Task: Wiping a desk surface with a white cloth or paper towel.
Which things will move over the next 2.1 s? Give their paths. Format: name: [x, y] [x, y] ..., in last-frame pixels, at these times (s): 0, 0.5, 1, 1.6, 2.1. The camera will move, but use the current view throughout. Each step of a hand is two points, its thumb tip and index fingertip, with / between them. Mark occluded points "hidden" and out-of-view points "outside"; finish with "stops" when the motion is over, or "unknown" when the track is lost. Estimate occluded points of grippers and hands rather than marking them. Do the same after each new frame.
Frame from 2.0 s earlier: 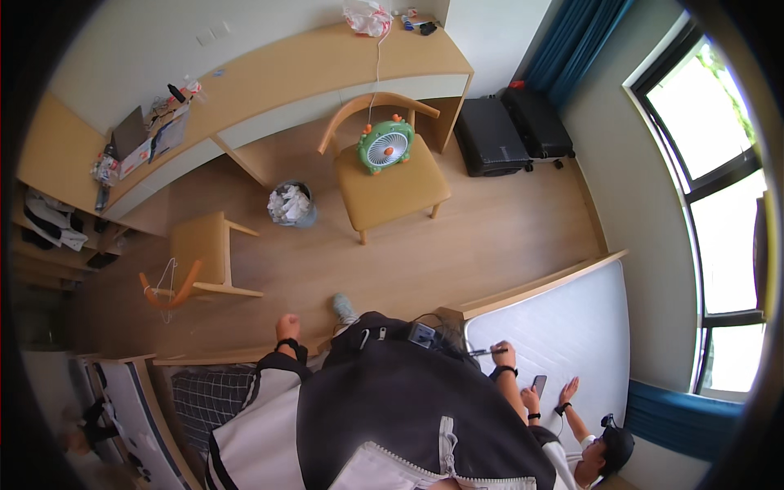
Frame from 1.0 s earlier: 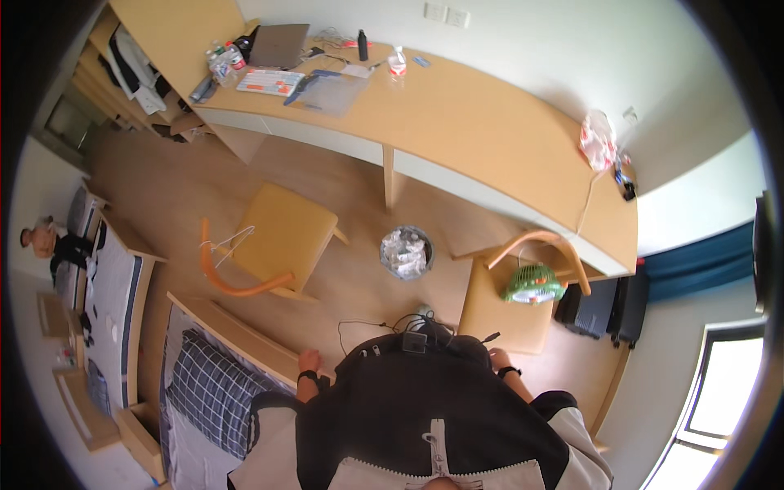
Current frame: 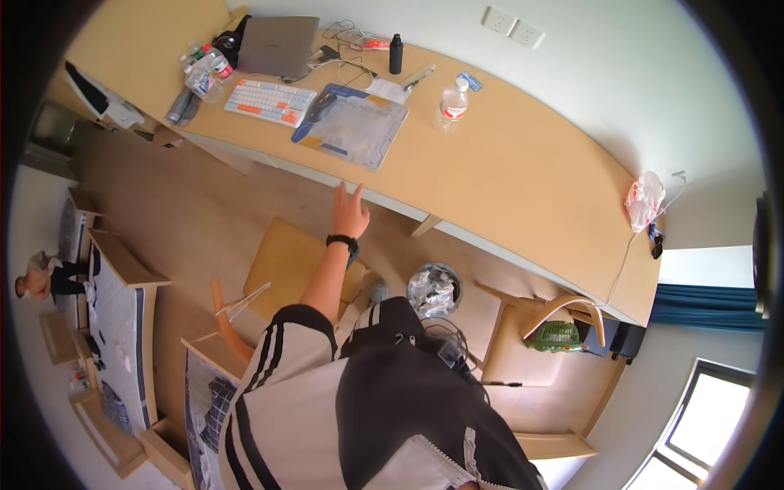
left hand: [365, 207]/[361, 183] [382, 183]/[379, 160] [374, 248]/[367, 244] [337, 264]/[335, 266] [302, 177]/[315, 187]
right hand: [473, 395]/[473, 397] [470, 371]/[468, 371] [470, 342]/[469, 343] [473, 363]/[472, 364] [451, 338]/[451, 341]

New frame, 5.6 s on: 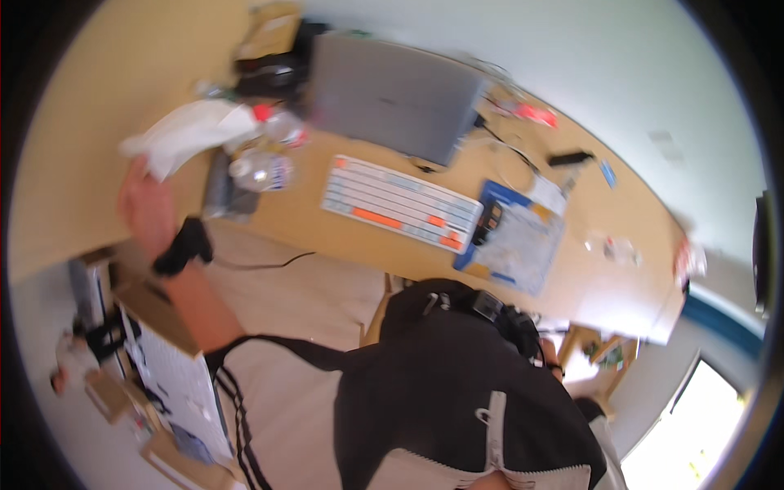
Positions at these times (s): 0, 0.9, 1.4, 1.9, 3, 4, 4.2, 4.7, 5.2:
white paper towel: [190, 130] [582, 340] [615, 309] [627, 296] [594, 286] [607, 291] stops
small blue card: [608, 173] [608, 173] [608, 173] [608, 173] [608, 173] [608, 173] [610, 176] [590, 181] [579, 202]
left hand: [130, 190]/[143, 157] [591, 343]/[599, 339] [572, 326]/[583, 316] [550, 317]/[559, 304] [566, 306]/[573, 294] [417, 281]/[422, 269] [395, 290]/[399, 277] [411, 277]/[419, 261] [415, 270]/[423, 255]
right hand: [529, 336]/[532, 336] [583, 339]/[585, 326] [627, 312]/[630, 308] [632, 298]/[634, 298] [586, 280]/[603, 272] [573, 173]/[589, 162] [588, 174]/[600, 165] [582, 181]/[596, 173] [573, 195]/[586, 190]

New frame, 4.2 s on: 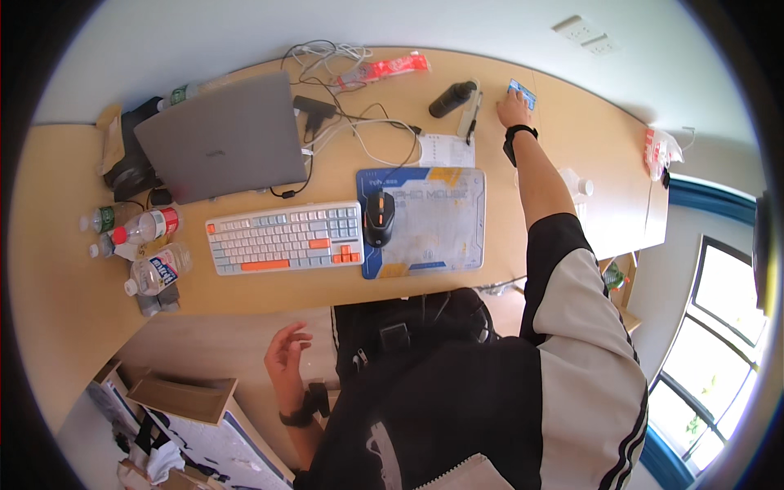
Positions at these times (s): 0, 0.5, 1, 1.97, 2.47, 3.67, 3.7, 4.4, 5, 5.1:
small blue card: [523, 93] [497, 109] [488, 138] [497, 303] hidden [561, 107] stops
clear water bottle with white cap and red label: [573, 187] [573, 187] [573, 187] [573, 187] [573, 187] [533, 175] [519, 178] [559, 248] [538, 266] [523, 278]
left hand: [296, 338]/[298, 321] [299, 325]/[302, 304] [300, 315]/[304, 296] [357, 287]/[356, 275] [360, 282]/[360, 269] [361, 288]/[361, 273] [360, 290]/[361, 275] [399, 303]/[399, 290] [484, 260]/[485, 238] [478, 276]/[480, 251]
right hand: [499, 101]/[510, 86] [494, 112]/[507, 97] [486, 134]/[501, 121] [510, 311]/[497, 299] [529, 285]/[518, 264] [499, 175]/[515, 146] [488, 179]/[504, 147] [526, 234]/[544, 211] [507, 253]/[529, 231] [492, 266]/[513, 240]

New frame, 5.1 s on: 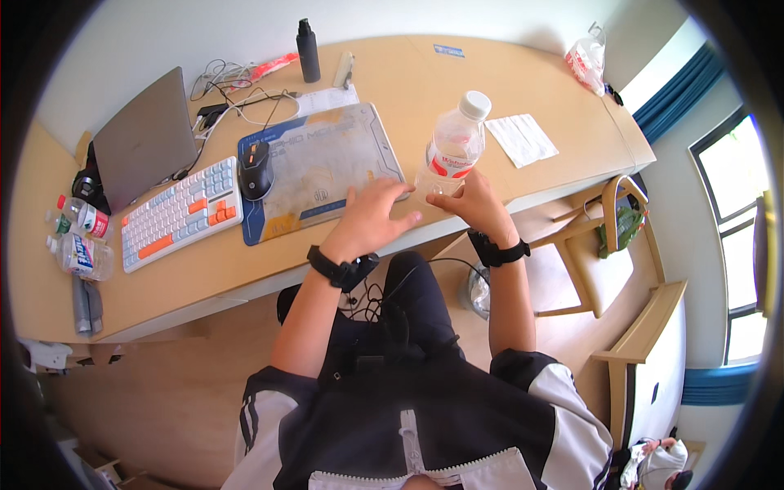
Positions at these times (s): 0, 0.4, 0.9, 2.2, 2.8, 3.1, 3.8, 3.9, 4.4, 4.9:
clear water bottle with white cap and red label: [452, 148] [468, 151] [479, 156] [414, 72] [427, 67] [465, 67] [434, 58] [441, 57] [436, 60] [445, 65]
left hand: [417, 217]/[408, 190] [418, 231]/[407, 193] [430, 247]/[414, 210] [406, 125]/[429, 97] [415, 127]/[426, 100] [412, 133]/[418, 110] [391, 115]/[397, 101] [393, 112]/[400, 100] [274, 206]/[424, 63] [251, 164]/[382, 47]
right hand: [430, 195]/[447, 159] [433, 191]/[467, 181] [447, 196]/[475, 166] [406, 119]/[427, 76] [416, 107]/[448, 69] [433, 106]/[483, 83] [415, 87]/[459, 64] [419, 89]/[464, 68] [420, 82]/[456, 60] [430, 77]/[467, 58]

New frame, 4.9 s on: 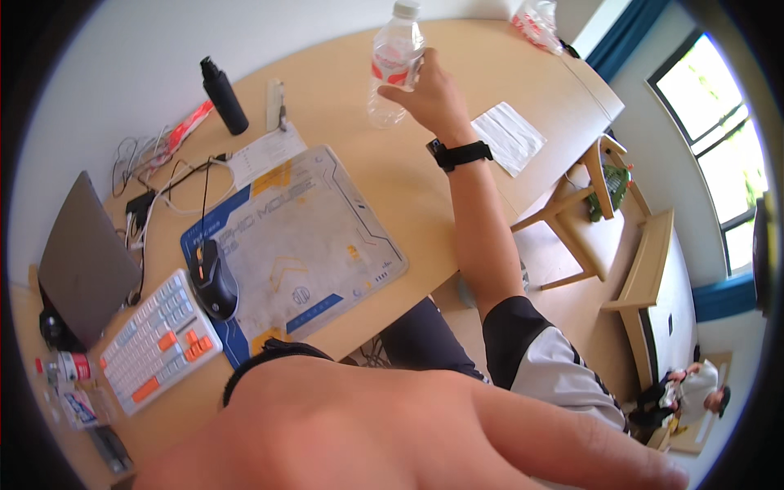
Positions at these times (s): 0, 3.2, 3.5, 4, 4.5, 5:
clear water bottle with white cap and red label: [394, 67] [382, 56] [428, 54] [444, 55] [414, 57] [373, 69]
right hand: [376, 85]/[414, 48] [382, 81]/[410, 53] [411, 68]/[445, 51] [420, 65]/[469, 46] [394, 74]/[427, 51] [368, 92]/[388, 58]

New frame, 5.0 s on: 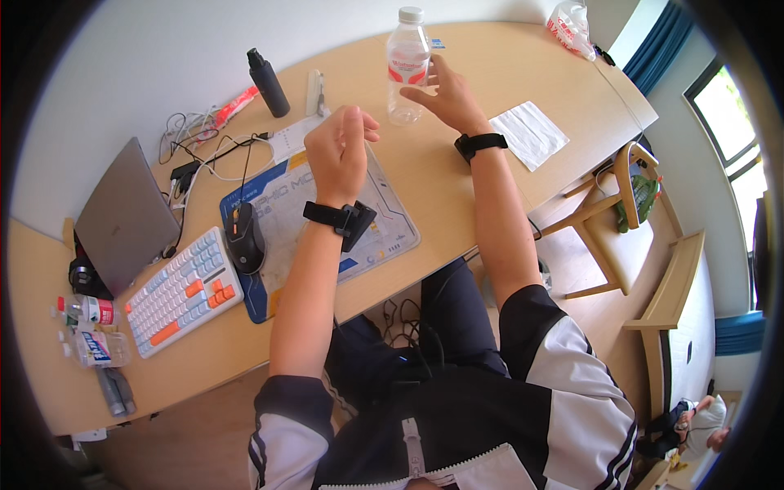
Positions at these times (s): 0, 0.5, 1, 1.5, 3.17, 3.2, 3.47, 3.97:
clear water bottle with white cap and red label: [408, 67] [453, 57] [445, 56] [419, 63] [444, 55] [445, 54] [435, 59] [449, 54]
left hand: [352, 104]/[372, 124] [362, 108]/[378, 134] [374, 111]/[384, 140] [377, 110]/[387, 139] stops
right hand: [402, 88]/[422, 58] [441, 72]/[471, 57] [430, 72]/[466, 52] [415, 85]/[437, 48] [436, 70]/[465, 48] [437, 70]/[466, 49] [426, 70]/[452, 60] [442, 70]/[472, 50]

